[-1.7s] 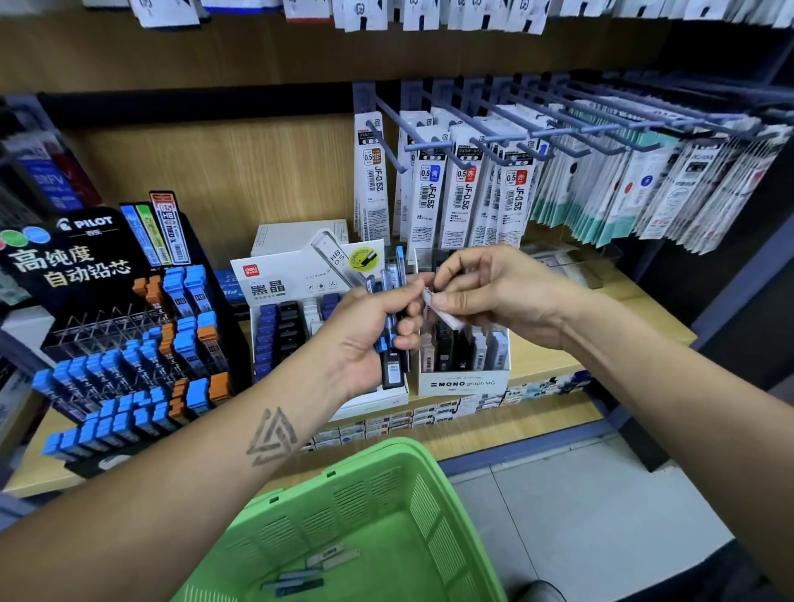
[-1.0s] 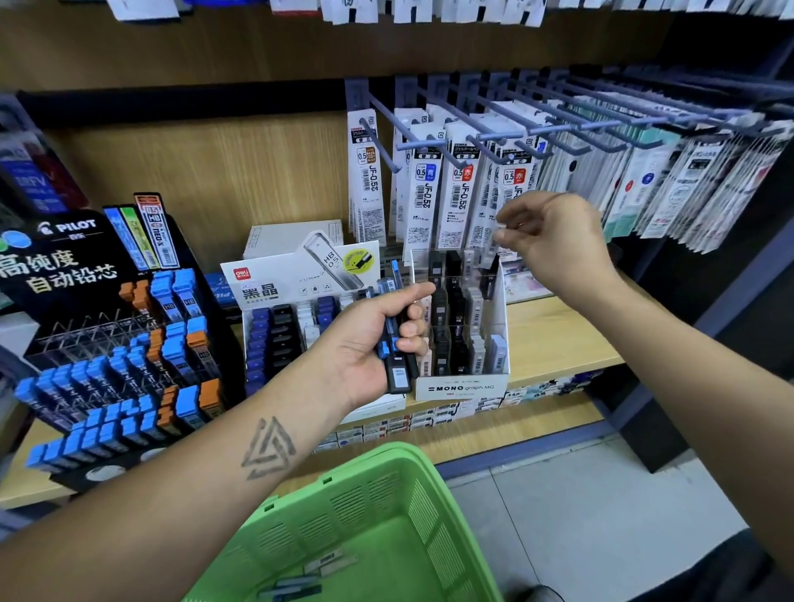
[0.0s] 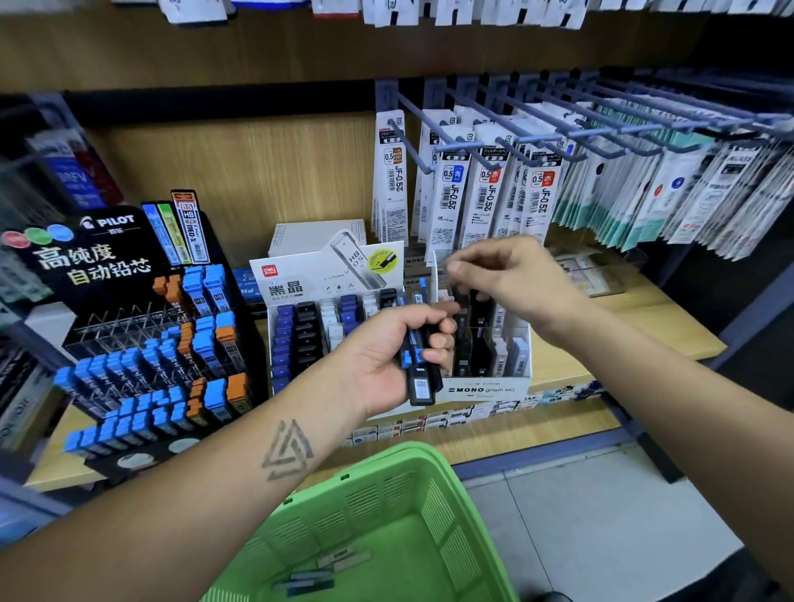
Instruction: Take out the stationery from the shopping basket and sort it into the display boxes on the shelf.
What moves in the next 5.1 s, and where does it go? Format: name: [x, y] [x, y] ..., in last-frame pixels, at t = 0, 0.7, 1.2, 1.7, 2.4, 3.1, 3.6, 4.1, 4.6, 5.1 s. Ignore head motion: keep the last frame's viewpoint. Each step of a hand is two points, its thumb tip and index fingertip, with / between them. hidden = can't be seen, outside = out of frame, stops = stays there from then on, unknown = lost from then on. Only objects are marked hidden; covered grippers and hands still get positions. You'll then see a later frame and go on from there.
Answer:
bunch of blue-capped lead cases: [411, 329] [372, 305] [345, 313] [338, 315] [341, 324] [356, 329] [365, 331] [381, 326] [399, 322] [422, 324]
black HB 0.5 lead case: [419, 372] [400, 332] [395, 310] [376, 315] [441, 347] [405, 368] [403, 375] stops
dark translucent lead case: hidden hidden hidden hidden hidden [386, 331] [392, 329] [405, 293] [476, 247] [522, 255]
left hand: [448, 318]/[456, 310] [385, 272]/[386, 271] [371, 280]/[376, 276] [374, 284]/[370, 286] [364, 301]/[362, 295] [380, 307]/[383, 294] [388, 295]/[400, 294] [412, 303]/[418, 294] [424, 289]/[429, 297] [416, 280]/[459, 309]
right hand: [451, 265]/[449, 269] [425, 363]/[411, 332] [420, 343]/[409, 331] [388, 336]/[383, 324] [443, 328]/[433, 309] [411, 359]/[406, 343] [414, 308]/[411, 302] [415, 318]/[403, 291] [503, 243]/[486, 229] [531, 244]/[529, 229]

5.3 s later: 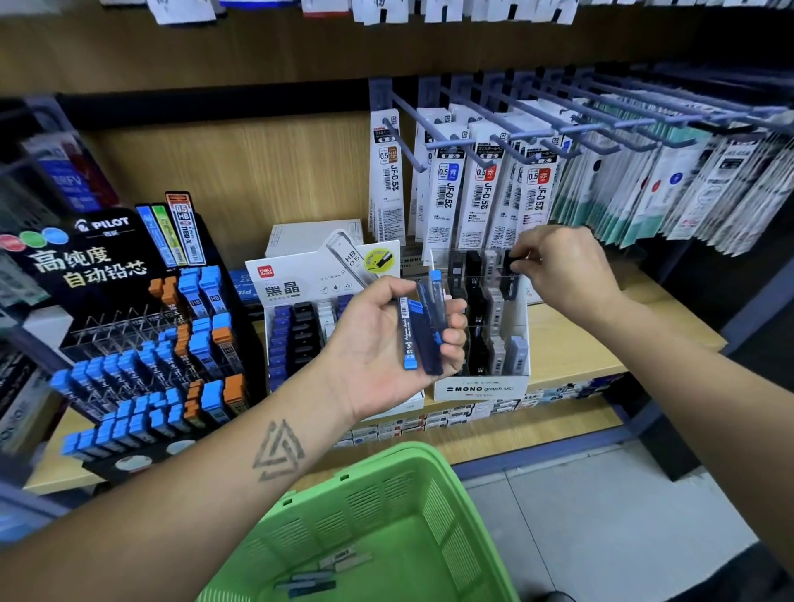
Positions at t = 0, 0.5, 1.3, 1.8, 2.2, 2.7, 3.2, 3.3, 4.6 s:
bunch of blue-capped lead cases: [422, 326] [417, 335] [187, 368] outside outside outside outside outside outside
slim blue-capped lead case: hidden [437, 300] [247, 316] [84, 382] [58, 395] [81, 392] hidden hidden hidden
slim blue-capped lead case: hidden hidden hidden hidden hidden [4, 401] outside [5, 392] [56, 410]
left hand: [425, 289]/[467, 307] [442, 322]/[477, 313] [222, 349]/[239, 338] outside/[0, 391] outside outside/[27, 434] outside/[16, 432] outside/[20, 421] outside
right hand: [518, 262]/[515, 256] [443, 274]/[435, 272] [250, 298]/[251, 287] [97, 347]/[88, 337] [61, 382]/[59, 375] [96, 389]/[79, 387] outside/[3, 369] [2, 383]/outside [52, 406]/[56, 399]

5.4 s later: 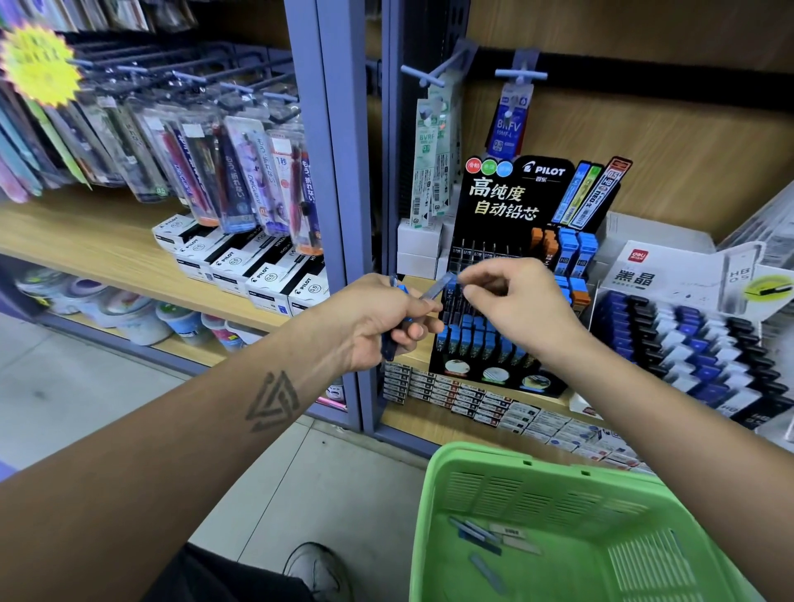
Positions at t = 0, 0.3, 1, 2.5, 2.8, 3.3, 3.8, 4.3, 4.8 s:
slim blue-capped lead case: [437, 289] [453, 297] [470, 282] hidden hidden hidden hidden hidden hidden
wide blue-capped lead case: hidden hidden hidden [460, 312] [531, 308] [559, 310] [555, 318] [549, 332] hidden
slim blue-capped lead case: hidden hidden hidden [411, 322] [427, 328] [472, 332] [478, 332] [485, 334] [464, 308]
left hand: [428, 313]/[437, 315] [436, 318]/[441, 317] [425, 300]/[423, 295] [457, 315]/[468, 323] [479, 304]/[476, 317] [493, 310]/[504, 317] [489, 324]/[508, 333] [499, 338]/[511, 341] [459, 306]/[463, 314]
right hand: [467, 285]/[458, 278] [469, 286]/[464, 280] [474, 271]/[471, 262] [485, 294]/[475, 277] [551, 289]/[545, 278] [570, 302]/[565, 290] [569, 309]/[565, 308] [558, 325]/[541, 321] [468, 321]/[450, 310]

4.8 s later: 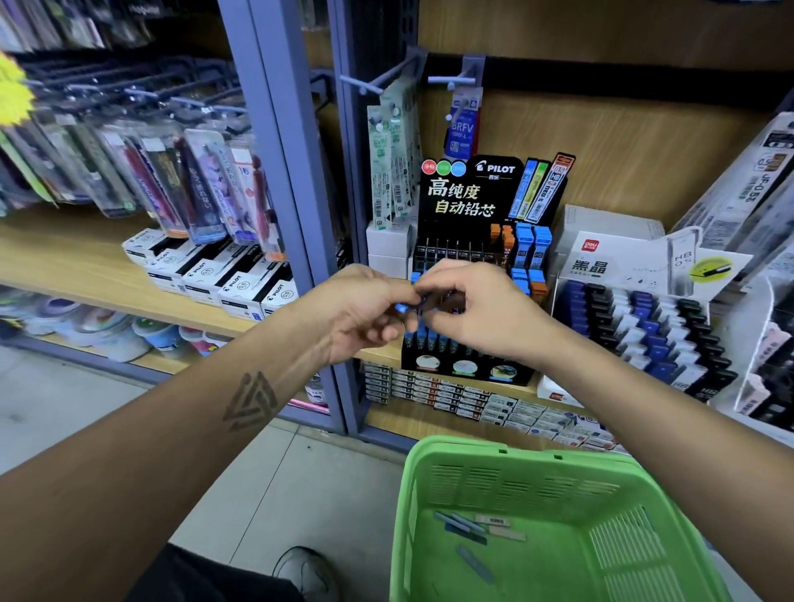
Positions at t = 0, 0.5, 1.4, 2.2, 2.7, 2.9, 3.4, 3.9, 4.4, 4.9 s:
slim blue-capped lead case: [422, 304] [415, 256] [414, 305] [430, 306] hidden hidden hidden hidden hidden hidden
bunch of pastel and blue lead cases: [465, 525] [465, 525] [465, 525] [465, 525] [465, 525] [465, 525] [483, 530] [479, 529] [474, 527] [437, 517]
pale blue lead case: [474, 564] [474, 564] [474, 564] [474, 564] [474, 564] [474, 564] [474, 564] [474, 564] [474, 564] [451, 588]
left hand: [417, 302]/[422, 310] [407, 294]/[398, 302] [406, 325]/[411, 320] [414, 319]/[421, 319] [490, 493]/[496, 487] [480, 531]/[482, 520] [468, 549]/[474, 512] [466, 548]/[461, 528] [499, 527]/[490, 546] [449, 520]/[432, 527]
right hand: [426, 317]/[408, 307] [410, 274]/[415, 263] [416, 297]/[420, 294] [460, 304]/[433, 294] [558, 501]/[531, 495] [557, 543]/[537, 524] [513, 555]/[494, 521] [518, 569]/[517, 557] [482, 566]/[479, 553] outside

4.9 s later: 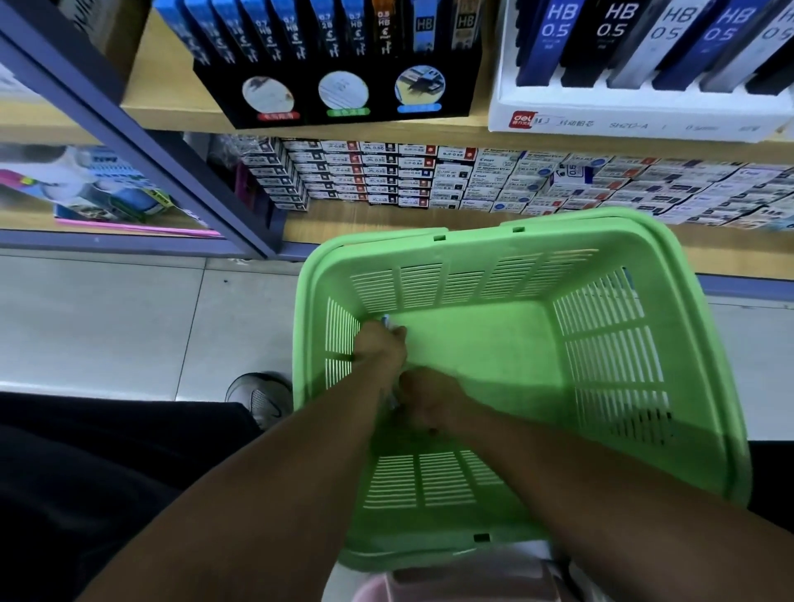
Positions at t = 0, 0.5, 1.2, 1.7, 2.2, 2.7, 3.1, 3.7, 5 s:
bunch of pastel and blue lead cases: [388, 324] [444, 314] outside outside outside outside outside outside outside
pale blue lead case: [395, 398] [488, 366] hidden hidden hidden hidden hidden hidden hidden
pink lead case: hidden [442, 351] outside outside outside outside outside outside outside
left hand: [401, 325]/[384, 334] [479, 324]/[471, 328] outside outside outside outside outside outside outside
right hand: [390, 406]/[401, 400] [480, 362]/[472, 343] outside outside outside outside outside outside outside

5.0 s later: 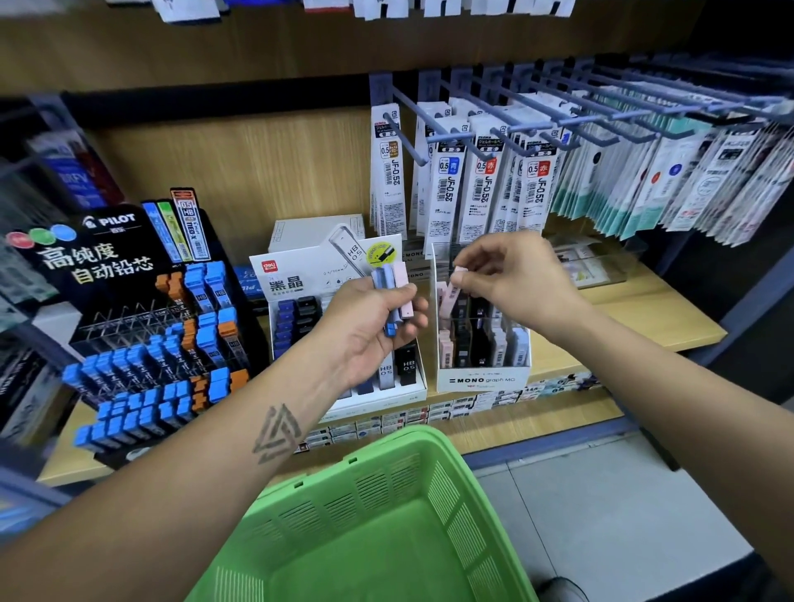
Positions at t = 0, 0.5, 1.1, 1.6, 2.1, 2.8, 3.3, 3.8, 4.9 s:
bunch of pastel and blue lead cases: [390, 293] [380, 284] [381, 288] [394, 301] [384, 285] [403, 304] [402, 299] [407, 298] [402, 303]
pink lead case: [452, 290] [443, 300] [444, 311] hidden hidden hidden hidden hidden hidden
pink lead case: hidden [411, 268] [413, 271] [427, 295] [446, 295] [441, 291] hidden hidden hidden
pink lead case: [403, 289] [389, 277] [391, 279] [406, 293] [398, 282] [419, 301] [427, 304] [455, 240] [442, 260]
left hand: [420, 295]/[417, 291] [412, 296]/[409, 289] [414, 299]/[411, 292] [428, 314]/[423, 305] [412, 291]/[409, 289] [423, 312]/[430, 305] [423, 304]/[432, 292] [428, 300]/[435, 300] [422, 304]/[432, 301]
right hand: [452, 277]/[457, 268] [445, 283]/[444, 274] [453, 292]/[442, 290] [436, 281]/[430, 270] [448, 283]/[446, 273] [445, 278]/[434, 274] [426, 333]/[415, 270] [449, 236]/[448, 229] [444, 241]/[445, 239]

